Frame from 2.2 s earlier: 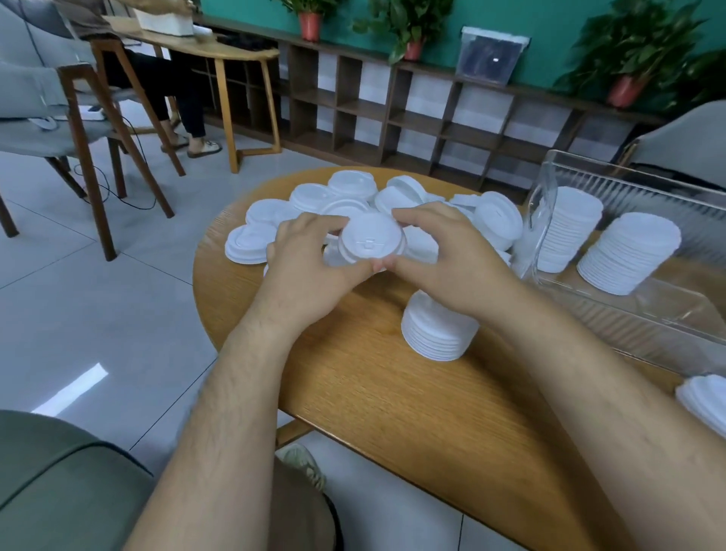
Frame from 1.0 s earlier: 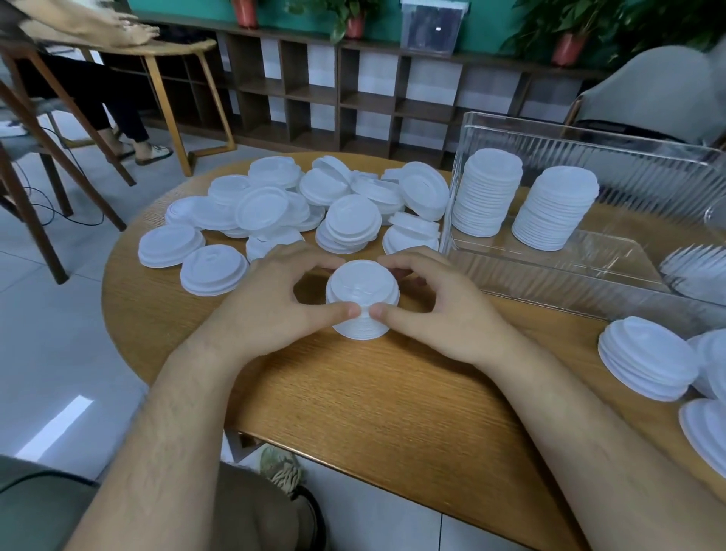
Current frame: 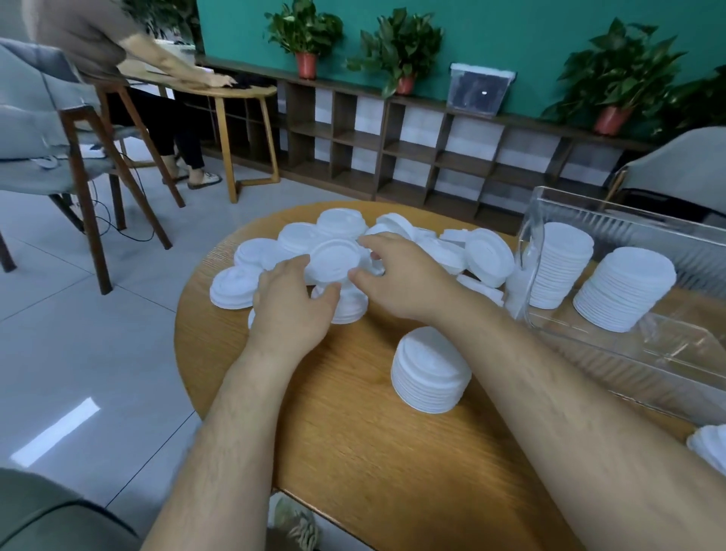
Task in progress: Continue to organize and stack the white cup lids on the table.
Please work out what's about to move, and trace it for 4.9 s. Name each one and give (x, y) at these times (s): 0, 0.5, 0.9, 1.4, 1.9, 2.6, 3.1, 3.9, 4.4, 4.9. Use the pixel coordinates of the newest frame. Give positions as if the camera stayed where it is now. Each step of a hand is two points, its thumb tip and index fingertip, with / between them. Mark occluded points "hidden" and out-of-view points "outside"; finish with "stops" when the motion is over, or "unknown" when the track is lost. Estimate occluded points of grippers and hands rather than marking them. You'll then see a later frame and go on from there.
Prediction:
white cup lid: (335, 261) (363, 264) (439, 293) (454, 310) (448, 325) (438, 354) (437, 351) (435, 348) hidden hidden
small bunch of white cup lids: (252, 319) (252, 319) (252, 319) (252, 319) (252, 319) (252, 319) (252, 319) (287, 313) (375, 292) (431, 326)
left hand: (335, 282)/(312, 270) (359, 283)/(338, 244) (435, 307)/(414, 266) (442, 336)/(426, 287) (448, 361)/(432, 290) (445, 381)/(438, 329) (342, 319)/(325, 291) (281, 332)/(267, 301) (373, 318)/(355, 272) (444, 350)/(431, 308)
right hand: (351, 268)/(360, 238) (396, 280)/(389, 246) (471, 310)/(472, 293) (497, 315)/(492, 307) (492, 323)/(480, 303) (451, 384)/(450, 336) (365, 326)/(368, 275) (285, 343)/(298, 301) (389, 326)/(397, 280) (463, 353)/(458, 309)

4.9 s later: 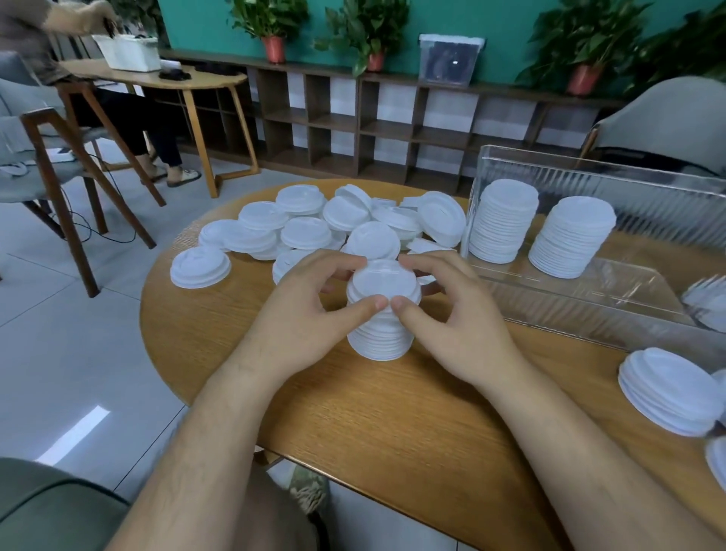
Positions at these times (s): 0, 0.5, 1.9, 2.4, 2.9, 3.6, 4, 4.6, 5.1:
small bunch of white cup lids: (289, 265) (289, 265) (296, 263) (299, 257) (313, 251) (373, 267) (385, 293) (380, 298) (380, 298)
left hand: (381, 298)/(371, 263) (378, 312)/(372, 276) (298, 276)/(287, 275) (296, 262)/(285, 259) (307, 254)/(289, 236) (364, 276)/(352, 254) (379, 307)/(371, 273) (359, 287)/(352, 262) (315, 295)/(298, 270)
right hand: (395, 298)/(396, 262) (390, 313)/(391, 273) (312, 271)/(321, 258) (305, 267)/(322, 251) (320, 259)/(329, 238) (383, 279)/(388, 256) (394, 310)/(399, 281) (382, 292)/(385, 264) (317, 295)/(329, 272)

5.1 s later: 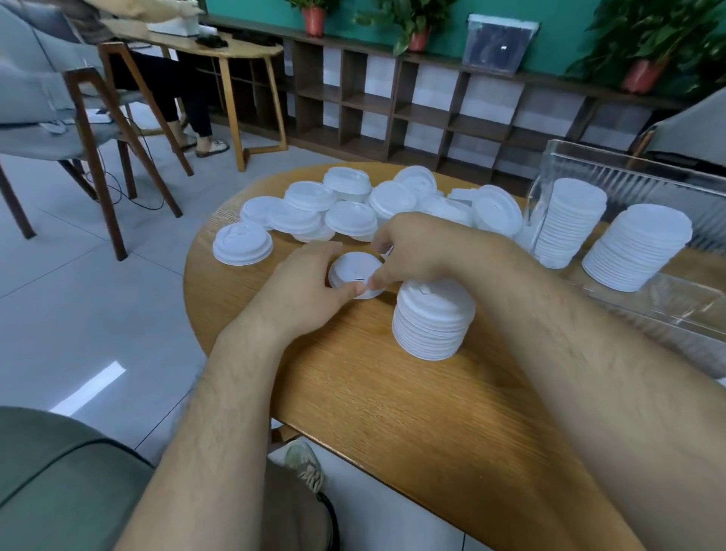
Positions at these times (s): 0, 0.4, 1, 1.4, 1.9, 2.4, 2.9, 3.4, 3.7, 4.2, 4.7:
white cup lid: (357, 273) (358, 261) (447, 268) (446, 284) (439, 291) (439, 290) (439, 290) (439, 290) hidden hidden hidden
small bunch of white cup lids: (243, 243) (243, 243) (243, 243) (243, 243) (243, 243) (243, 243) (247, 243) (249, 274) (332, 266) (444, 267) (434, 284)
left hand: (363, 285)/(345, 257) (364, 273)/(351, 248) (449, 283)/(439, 247) (449, 305)/(438, 264) (448, 312)/(432, 271) (309, 281)/(304, 259) (257, 264)/(234, 248) (255, 290)/(237, 266) (345, 302)/(316, 243) (460, 288)/(433, 244) (446, 300)/(431, 256)
right hand: (366, 286)/(377, 262) (366, 278)/(384, 253) (467, 283)/(470, 255) (464, 300)/(465, 272) (455, 311)/(453, 282) (337, 326)/(330, 288) (263, 268)/(260, 246) (265, 286)/(270, 258) (363, 296)/(372, 249) (481, 302)/(492, 264) (466, 320)/(476, 281)

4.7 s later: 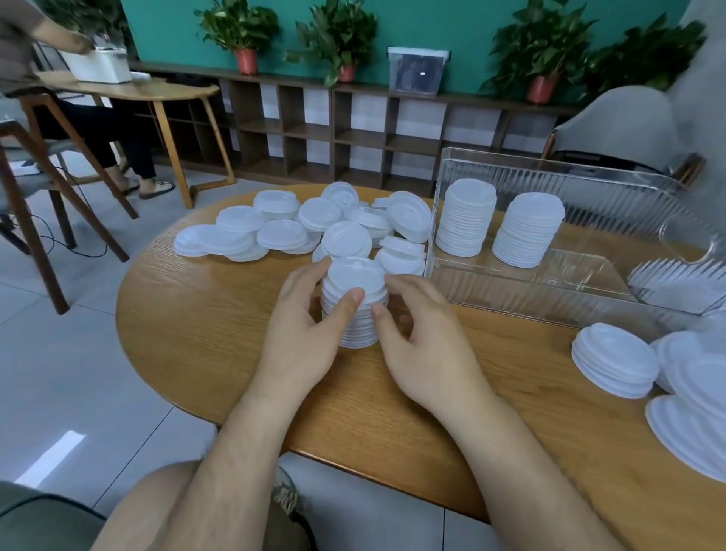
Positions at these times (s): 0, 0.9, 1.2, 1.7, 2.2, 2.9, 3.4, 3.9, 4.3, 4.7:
small bunch of white cup lids: (354, 281) (335, 301) (333, 301) (333, 301) (333, 301) hidden hidden hidden hidden hidden
small bunch of white cup lids: (346, 240) (346, 240) (346, 240) (346, 241) (339, 234) (336, 259) (333, 290) (333, 296) stops
left hand: (356, 290)/(341, 254) (344, 320)/(317, 283) (294, 244)/(297, 233) (328, 253)/(326, 244) (325, 241)/(316, 216) (310, 280)/(316, 244) (315, 307)/(319, 272) (310, 258)/(317, 244) (335, 249)/(333, 232) (328, 248)/(324, 231)
right hand: (375, 305)/(384, 271) (357, 319)/(359, 296) (380, 247)/(372, 232) (355, 255)/(364, 231) (356, 249)/(364, 226) (354, 275)/(354, 232) (351, 309)/(343, 274) (368, 258)/(357, 245) (360, 252)/(366, 234) (363, 255)/(366, 238)

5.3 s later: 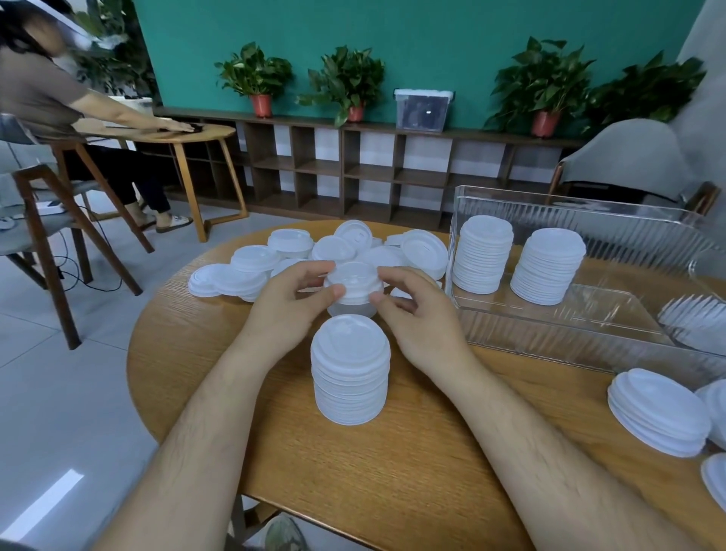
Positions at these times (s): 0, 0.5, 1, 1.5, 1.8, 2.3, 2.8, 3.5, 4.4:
small bunch of white cup lids: (354, 281) (353, 287) (353, 285) (355, 281) (354, 276) (348, 321) (358, 353) stops
white cup lid: hidden hidden hidden (351, 307) (351, 307) (351, 307) (351, 307) (351, 306) (356, 291)
left hand: (340, 284)/(335, 261) (345, 290)/(341, 267) (343, 289)/(344, 268) (344, 286)/(342, 265) (341, 286)/(337, 255) (325, 340)/(333, 294) (337, 381)/(348, 333) (358, 330)/(359, 315) (349, 301)/(347, 272)
right hand: (377, 295)/(377, 270) (378, 297)/(371, 272) (375, 296)/(373, 271) (374, 294)/(373, 267) (372, 290)/(376, 257) (371, 339)/(357, 294) (384, 378)/(362, 332) (360, 332)/(359, 305) (363, 303)/(375, 263)

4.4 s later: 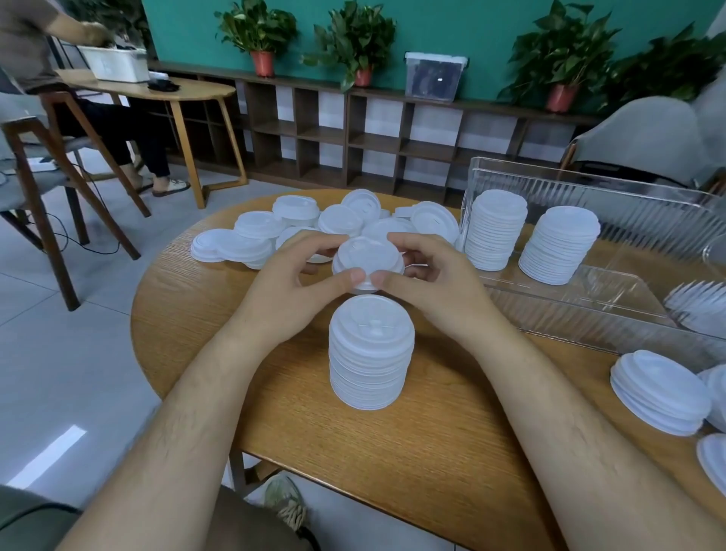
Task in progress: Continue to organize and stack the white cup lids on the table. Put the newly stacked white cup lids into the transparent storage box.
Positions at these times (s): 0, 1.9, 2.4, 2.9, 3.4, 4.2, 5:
tall stack of white cup lids: (371, 352) (371, 352) (371, 352) (371, 352) (371, 352) (404, 387) outside
white cup lid: (368, 261) (370, 317) (370, 317) hidden hidden hidden hidden
white cup lid: hidden (356, 271) (358, 262) (371, 279) (371, 318) (389, 318) (711, 172)
left hand: (360, 270)/(358, 241) (350, 289)/(354, 289) (348, 267)/(344, 236) (347, 293)/(348, 249) (354, 333)/(356, 289) (393, 420)/(366, 327) (665, 281)/(637, 217)
right hand: (374, 274)/(386, 234) (368, 290)/(369, 265) (378, 270)/(382, 244) (396, 293)/(381, 241) (397, 335)/(373, 300) (421, 369)/(398, 318) outside

